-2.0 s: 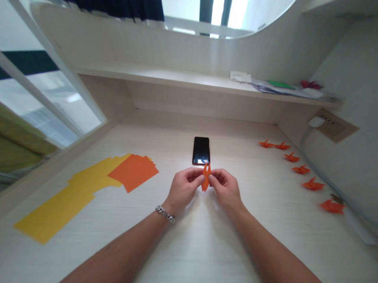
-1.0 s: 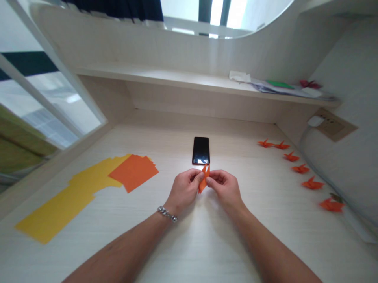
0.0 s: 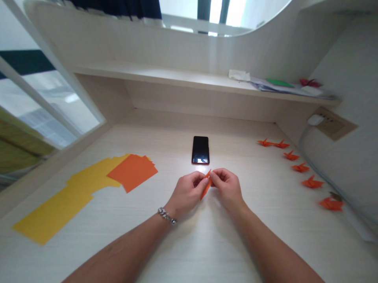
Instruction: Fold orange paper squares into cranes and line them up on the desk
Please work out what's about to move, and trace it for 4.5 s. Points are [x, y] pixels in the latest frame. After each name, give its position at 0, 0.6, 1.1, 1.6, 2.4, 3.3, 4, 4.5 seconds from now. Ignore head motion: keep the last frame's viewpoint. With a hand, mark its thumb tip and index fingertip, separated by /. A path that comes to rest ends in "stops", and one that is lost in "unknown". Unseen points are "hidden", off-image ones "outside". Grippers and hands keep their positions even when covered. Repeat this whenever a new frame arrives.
orange folded paper crane: [207, 185] [207, 186] [208, 186] [207, 184] [206, 184] [216, 176] [210, 184] [209, 182]
left hand: [210, 179]/[210, 186] [210, 181]/[209, 186] [211, 180]/[210, 186] [209, 180]/[210, 186] [212, 183]/[211, 185] [211, 200]/[212, 183] [212, 181]/[211, 187] [212, 182]/[207, 189]
right hand: [210, 174]/[209, 176] [206, 178]/[210, 179] [208, 177]/[209, 179] [210, 174]/[208, 178] [208, 175]/[209, 179] [219, 170]/[218, 174] [209, 175]/[210, 180] [214, 171]/[211, 179]

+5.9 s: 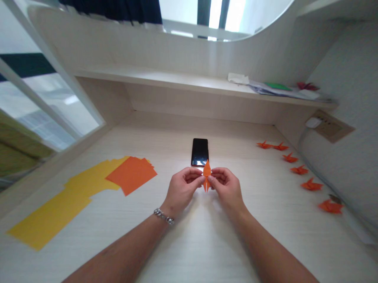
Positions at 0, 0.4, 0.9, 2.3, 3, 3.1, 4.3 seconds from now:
orange folded paper crane: [207, 175] [207, 175] [207, 180] [205, 183] [205, 183] [204, 180] [207, 189]
left hand: [206, 178]/[203, 174] [207, 179]/[204, 173] [208, 182]/[207, 179] [206, 181]/[203, 178] [206, 181]/[200, 177] [205, 178]/[197, 172] [206, 184]/[206, 182]
right hand: [209, 177]/[212, 172] [209, 178]/[211, 175] [207, 183]/[209, 180] [206, 183]/[210, 181] [205, 181]/[214, 183] [207, 180]/[211, 179] [211, 182]/[210, 181]

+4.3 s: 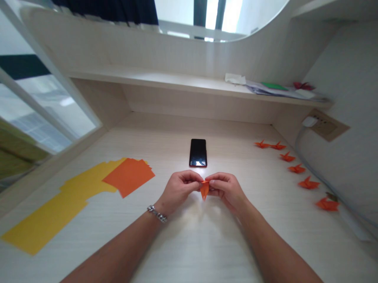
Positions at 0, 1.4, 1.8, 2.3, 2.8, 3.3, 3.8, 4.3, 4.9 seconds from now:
orange folded paper crane: [204, 189] [204, 190] [205, 185] [206, 183] [200, 177] [203, 174] [203, 174] [204, 175] [203, 179]
left hand: [203, 184]/[204, 183] [204, 184]/[201, 181] [207, 182]/[203, 177] [207, 184]/[207, 184] [201, 178]/[198, 170] [205, 180]/[205, 175] stops

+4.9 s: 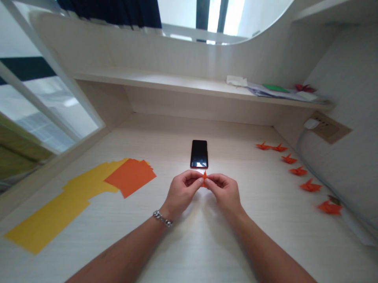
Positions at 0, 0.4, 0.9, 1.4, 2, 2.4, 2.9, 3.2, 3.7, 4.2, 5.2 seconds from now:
orange folded paper crane: [204, 181] [204, 181] [205, 182] [204, 183] [205, 187] [206, 186] [204, 186] [204, 187] [204, 186] [204, 183] [203, 193]
left hand: [205, 179]/[205, 178] [204, 178]/[201, 175] [206, 180]/[207, 177] [205, 180]/[210, 177] [208, 182]/[213, 182] [207, 182]/[210, 180] [208, 185]/[207, 180] [208, 187]/[206, 181] [208, 185]/[202, 177] [207, 185]/[201, 176] [210, 191]/[203, 182]
right hand: [206, 181]/[205, 179] [205, 181]/[206, 178] [206, 182]/[208, 179] [207, 182]/[206, 179] [207, 182]/[205, 180] [207, 180]/[206, 184] [206, 182]/[205, 185] [206, 183]/[205, 186] [205, 183]/[205, 187] [206, 182]/[206, 184] [206, 185]/[205, 187]

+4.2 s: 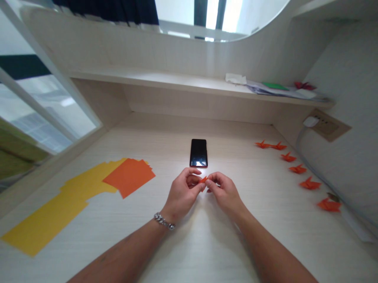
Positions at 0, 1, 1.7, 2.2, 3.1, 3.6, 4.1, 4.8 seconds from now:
orange folded paper crane: [203, 182] [203, 192] [205, 180] [204, 182] [204, 186] [203, 182] stops
left hand: [206, 184]/[201, 175] [209, 189]/[203, 181] [206, 181]/[206, 181] [204, 179]/[205, 180] [207, 184]/[207, 185] [206, 181]/[205, 181] [205, 179]/[204, 179] [205, 179]/[204, 177]
right hand: [206, 181]/[206, 183] [205, 184]/[204, 186] [203, 186]/[206, 191] [208, 182]/[207, 179] [209, 185]/[207, 184] [209, 183]/[205, 184] stops

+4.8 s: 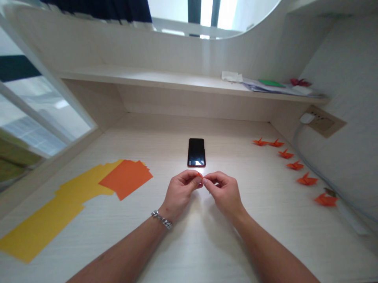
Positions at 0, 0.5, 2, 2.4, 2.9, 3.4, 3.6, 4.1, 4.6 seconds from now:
left hand: [203, 178]/[201, 177] [205, 180]/[203, 181] [203, 180]/[200, 179] [206, 179]/[204, 186] [199, 173]/[200, 180] [202, 180]/[202, 182] [201, 178]/[198, 175] [201, 182]/[203, 181] [204, 180]/[202, 187]
right hand: [205, 181]/[203, 181] [206, 182]/[203, 184] [205, 178]/[204, 182] [204, 179]/[203, 182] [207, 176]/[205, 179] [204, 178]/[205, 182] [207, 175]/[209, 177] [203, 183]/[204, 182] [204, 181]/[208, 175]

